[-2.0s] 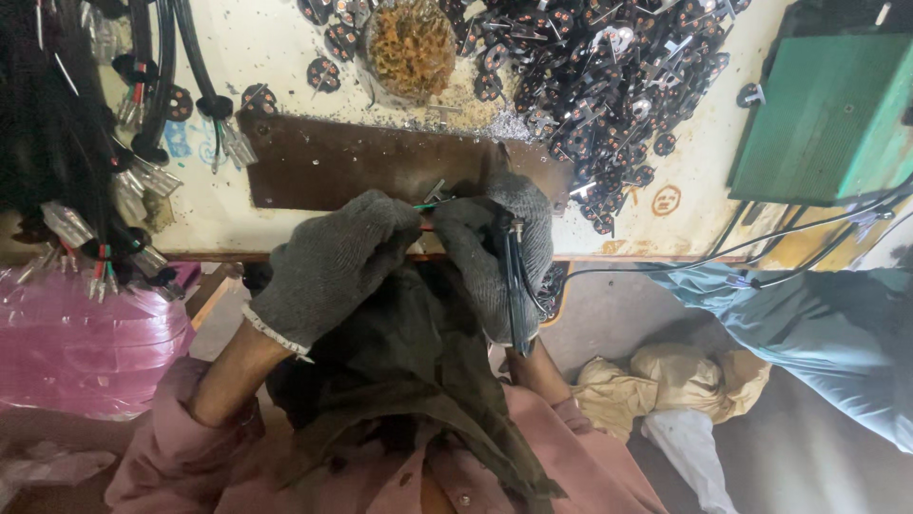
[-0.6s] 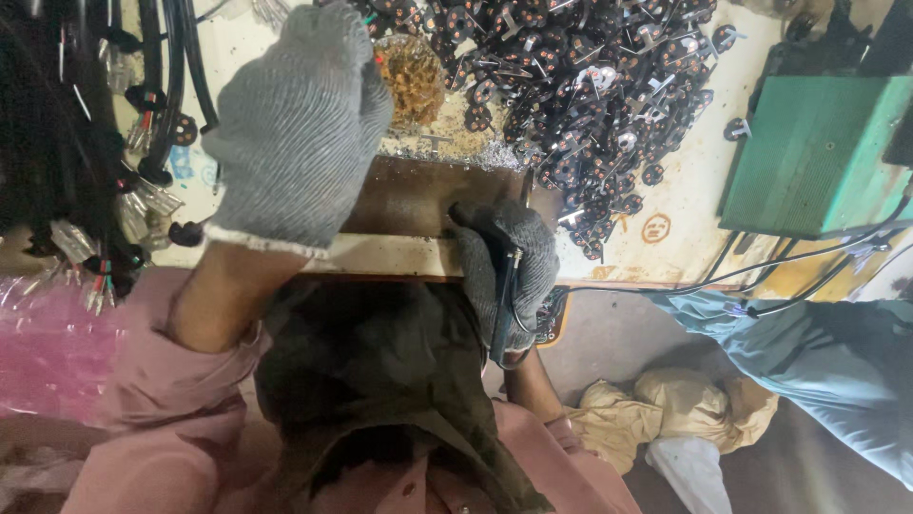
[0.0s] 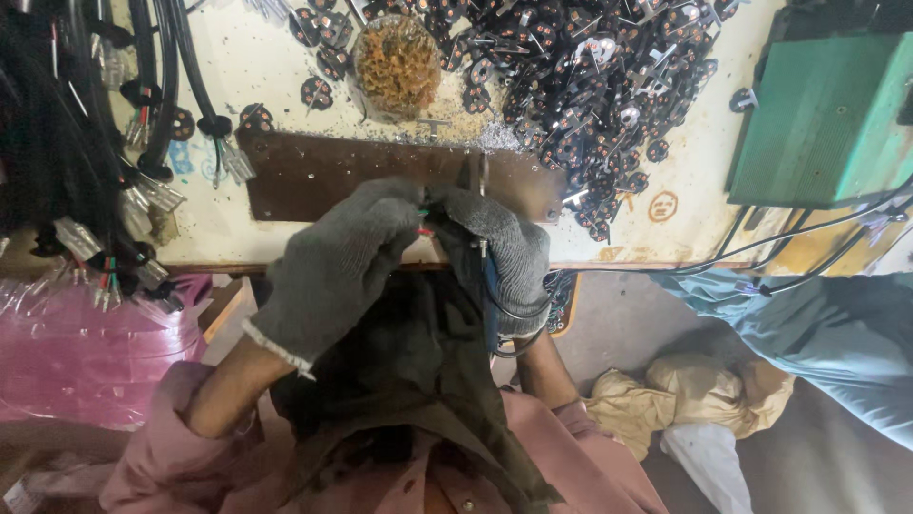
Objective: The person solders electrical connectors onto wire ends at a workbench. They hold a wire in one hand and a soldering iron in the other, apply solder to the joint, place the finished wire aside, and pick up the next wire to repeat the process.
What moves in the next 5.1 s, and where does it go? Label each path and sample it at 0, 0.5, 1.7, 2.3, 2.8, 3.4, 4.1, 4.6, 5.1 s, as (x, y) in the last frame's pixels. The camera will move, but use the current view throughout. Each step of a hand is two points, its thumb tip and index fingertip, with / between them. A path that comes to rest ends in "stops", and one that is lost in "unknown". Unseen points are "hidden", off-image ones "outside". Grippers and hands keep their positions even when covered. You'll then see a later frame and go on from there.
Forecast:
soldering iron with blue handle: (485, 257) (483, 254) (500, 294) (506, 286) (488, 291) (486, 285) (519, 171) (481, 263) (523, 249)
black cable with red and green leads and round connector: (424, 223) (436, 231) (424, 207) (425, 205) (425, 207) (425, 206) (372, 200) (371, 199) (428, 204)
left hand: (401, 240)/(405, 228) (426, 251)/(426, 230) (420, 225)/(409, 215) (424, 227)/(415, 215) (425, 227)/(415, 222) (428, 237)/(411, 225) (364, 213)/(357, 215) (360, 209)/(357, 217) (421, 219)/(412, 218)
right hand: (442, 226)/(453, 200) (448, 227)/(457, 197) (471, 285)/(473, 256) (478, 274)/(483, 257) (450, 273)/(462, 266) (448, 265)/(461, 251) (488, 166)/(512, 139) (459, 243)/(450, 205) (493, 197)/(492, 188)

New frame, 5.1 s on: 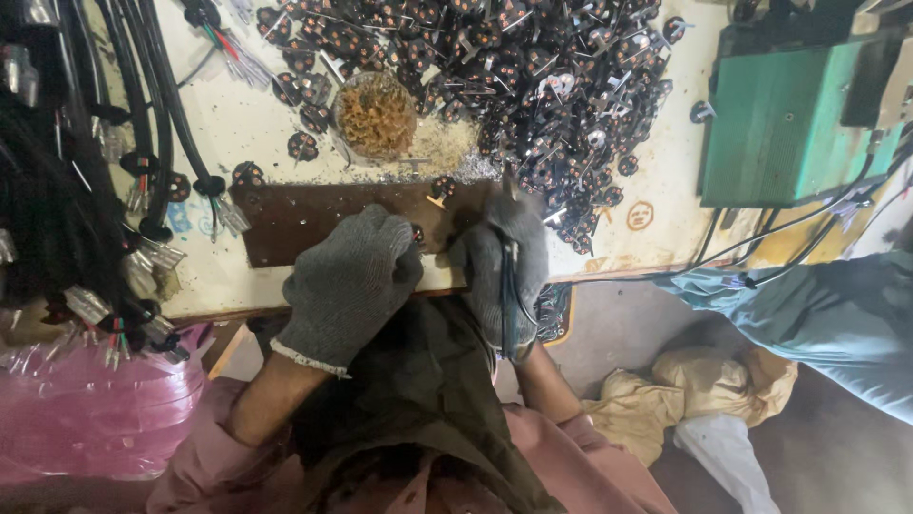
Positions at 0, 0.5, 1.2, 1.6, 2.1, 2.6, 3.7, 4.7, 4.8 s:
soldering iron with blue handle: (509, 268) (514, 243) (495, 243) (550, 280) (488, 294) (488, 288) (511, 304) (501, 311) (495, 316)
black cable with red and green leads and round connector: (415, 234) (411, 274) hidden hidden hidden hidden hidden hidden hidden
black cable with red and green leads: hidden hidden hidden (428, 292) (392, 268) (395, 281) (407, 281) (385, 273) (398, 275)
left hand: (409, 249)/(401, 249) (383, 279)/(382, 250) (169, 146)/(115, 109) (381, 338)/(391, 294) (375, 287)/(376, 278) (378, 294)/(393, 286) (388, 300)/(386, 283) (371, 281)/(369, 274) (379, 294)/(381, 279)
right hand: (476, 222)/(474, 213) (474, 212)/(487, 188) (458, 212)/(454, 192) (469, 238)/(466, 231) (450, 260)/(457, 238) (417, 280)/(432, 266) (445, 294)/(439, 276) (427, 304)/(425, 287) (429, 307)/(426, 292)

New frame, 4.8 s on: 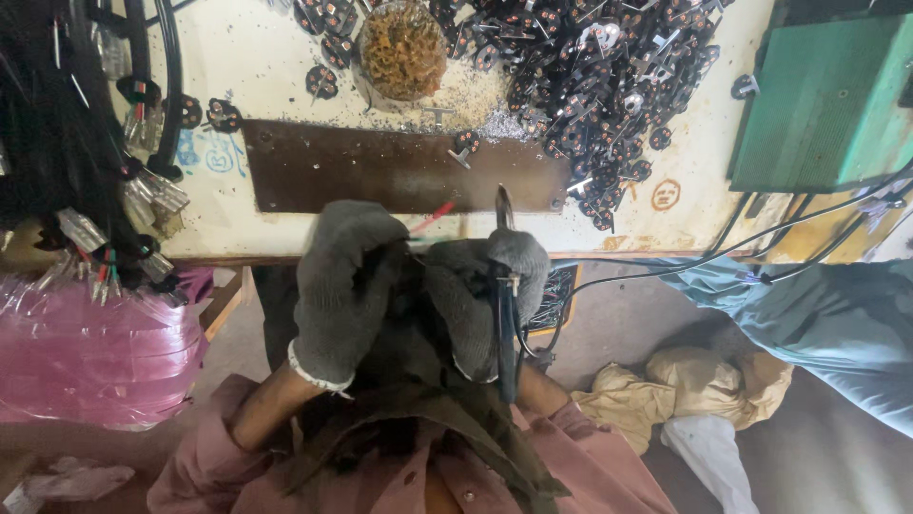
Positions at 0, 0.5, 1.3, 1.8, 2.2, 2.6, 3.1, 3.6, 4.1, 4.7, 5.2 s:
soldering iron with blue handle: (505, 290) (517, 272) (508, 266) (525, 261) (514, 268) (499, 222) (491, 230) (502, 280) (492, 283) (497, 280) (488, 274)
black cable with red and green leads: (409, 237) (437, 250) (429, 252) (440, 254) (442, 256) (356, 139) (383, 207) (269, 274) stops
round black connector with metal tab: (465, 143) (465, 143) (465, 143) (465, 143) (465, 143) (462, 151) (437, 182) (428, 182) stops
left hand: (391, 253)/(394, 236) (417, 273)/(414, 248) (413, 276)/(412, 256) (426, 275)/(424, 261) (431, 268)/(432, 269) (392, 126)/(377, 126) (388, 210)/(381, 199) (418, 205)/(408, 201) (429, 201)/(409, 206) (426, 203)/(410, 204) (425, 219)/(413, 199)
right hand: (438, 275)/(436, 260) (434, 258)/(439, 239) (454, 260)/(479, 222) (468, 264)/(478, 236) (455, 258)/(478, 235) (456, 182)/(486, 139) (446, 201)/(448, 168) (469, 257)/(470, 240) (460, 254)/(460, 242) (464, 254)/(470, 237) (454, 247)/(460, 237)

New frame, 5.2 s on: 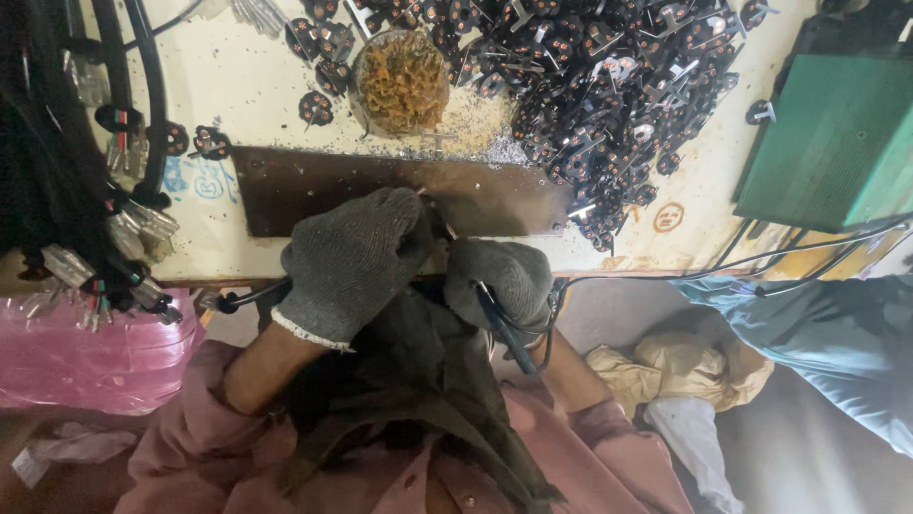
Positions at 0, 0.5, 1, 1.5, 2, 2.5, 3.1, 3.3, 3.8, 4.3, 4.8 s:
soldering iron with blue handle: (485, 294) (492, 292) (545, 303) (513, 272) (509, 277) (515, 263) (521, 272) (515, 295) (509, 272) (536, 270) (492, 267)
black cable with red and green leads: (262, 293) (266, 291) (259, 293) (408, 237) (422, 244) (422, 228) (433, 225) (418, 245) (424, 235) (332, 81) (405, 245)
round black connector with metal tab: (427, 203) (426, 205) (427, 214) (408, 209) (435, 229) (424, 202) (439, 211) (435, 246) (425, 216) (303, 44) (408, 218)
left hand: (423, 234)/(411, 214) (427, 233)/(409, 223) (422, 236)/(413, 229) (406, 225)/(400, 210) (409, 262)/(406, 230) (401, 245)/(408, 222) (418, 247)/(414, 240) (408, 255)/(408, 259) (409, 265)/(405, 255) (343, 116)/(330, 111) (401, 260)/(402, 240)
right hand: (452, 263)/(458, 257) (474, 267)/(475, 252) (516, 250)/(520, 225) (463, 238)/(459, 211) (456, 252)/(469, 238) (455, 248)/(459, 226) (451, 251)/(453, 239) (463, 262)/(464, 254) (463, 266)/(465, 233) (482, 227)/(484, 205) (445, 241)/(463, 211)

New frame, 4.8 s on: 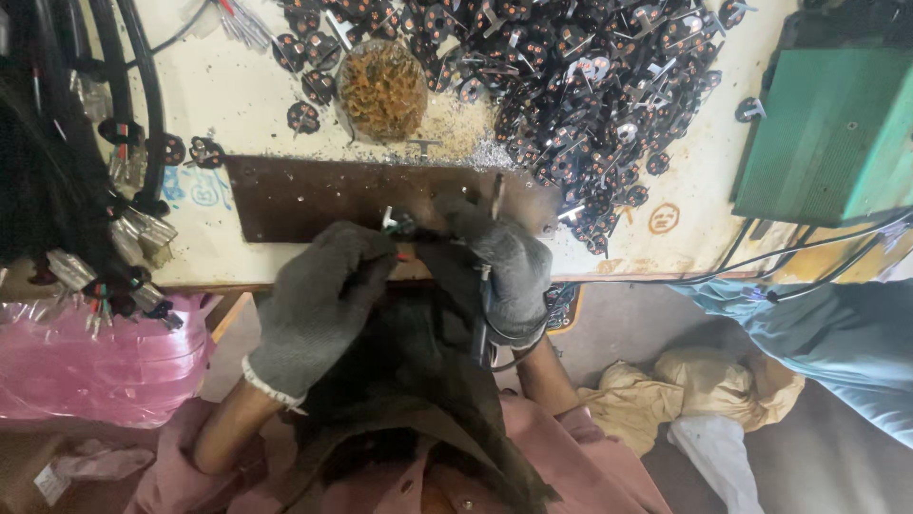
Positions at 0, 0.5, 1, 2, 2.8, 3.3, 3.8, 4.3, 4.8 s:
soldering iron with blue handle: (485, 271) (475, 275) (475, 270) (488, 309) (484, 313) (488, 302) (528, 305) (488, 171) (491, 250)
black cable with red and green leads: (397, 250) (414, 235) (417, 234) (417, 233) (419, 231) (418, 229) (375, 227) stops
round black connector with metal tab: (399, 224) (420, 225) (425, 223) (421, 226) (423, 224) (421, 222) (381, 222) stops
round black connector with metal tab: hidden hidden hidden hidden hidden hidden hidden (439, 114) (456, 195)
left hand: (392, 265)/(393, 244) (399, 242)/(398, 225) (405, 238)/(405, 221) (413, 244)/(407, 234) (420, 253)/(407, 234) (414, 245)/(406, 233) (381, 233)/(373, 232) (375, 234)/(369, 231) (370, 220)/(366, 228)
right hand: (439, 247)/(454, 217) (447, 242)/(446, 222) (448, 245)/(445, 217) (457, 294)/(458, 274) (453, 281)/(462, 276) (469, 271)/(471, 271) (480, 264)/(486, 261) (471, 156)/(455, 116) (452, 224)/(479, 200)

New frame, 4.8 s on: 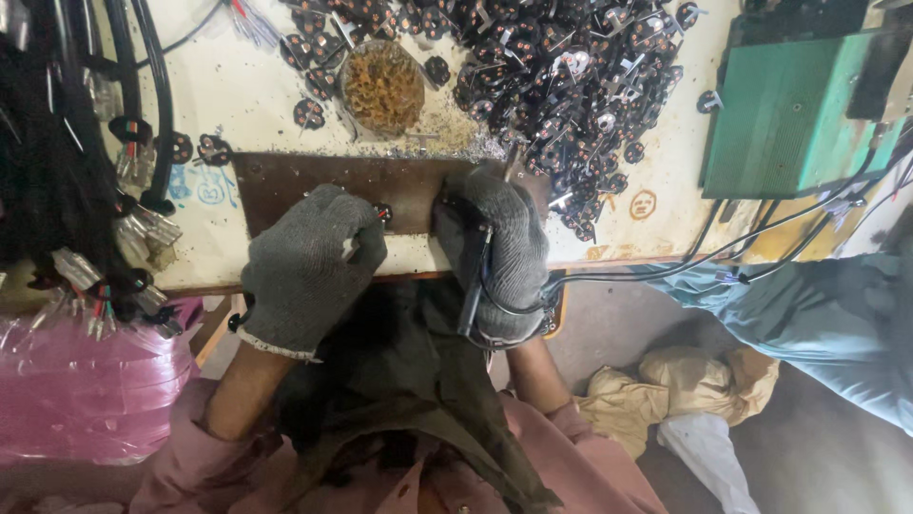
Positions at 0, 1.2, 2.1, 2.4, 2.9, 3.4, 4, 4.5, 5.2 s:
soldering iron with blue handle: (486, 240) (539, 239) (518, 237) (511, 283) (503, 277) (494, 280) (465, 295) (490, 287) (497, 278)
black cable with red and green leads: (375, 218) (431, 220) hidden hidden hidden hidden hidden hidden hidden
black cable with red and green leads: hidden hidden hidden (261, 284) (426, 266) (409, 263) (391, 264) (405, 268) (409, 263)
left hand: (369, 216)/(366, 224) (421, 216)/(402, 198) (30, 129)/outside (91, 191)/(121, 163) (405, 287)/(401, 272) (390, 289)/(394, 269) (385, 280)/(384, 265) (386, 280)/(383, 261) (396, 294)/(397, 272)
right hand: (447, 219)/(473, 192) (483, 197)/(489, 188) (480, 206)/(490, 211) (419, 257)/(432, 237) (453, 254)/(465, 223) (429, 279)/(437, 254) (413, 287)/(433, 248) (413, 284)/(420, 258) (434, 283)/(449, 244)

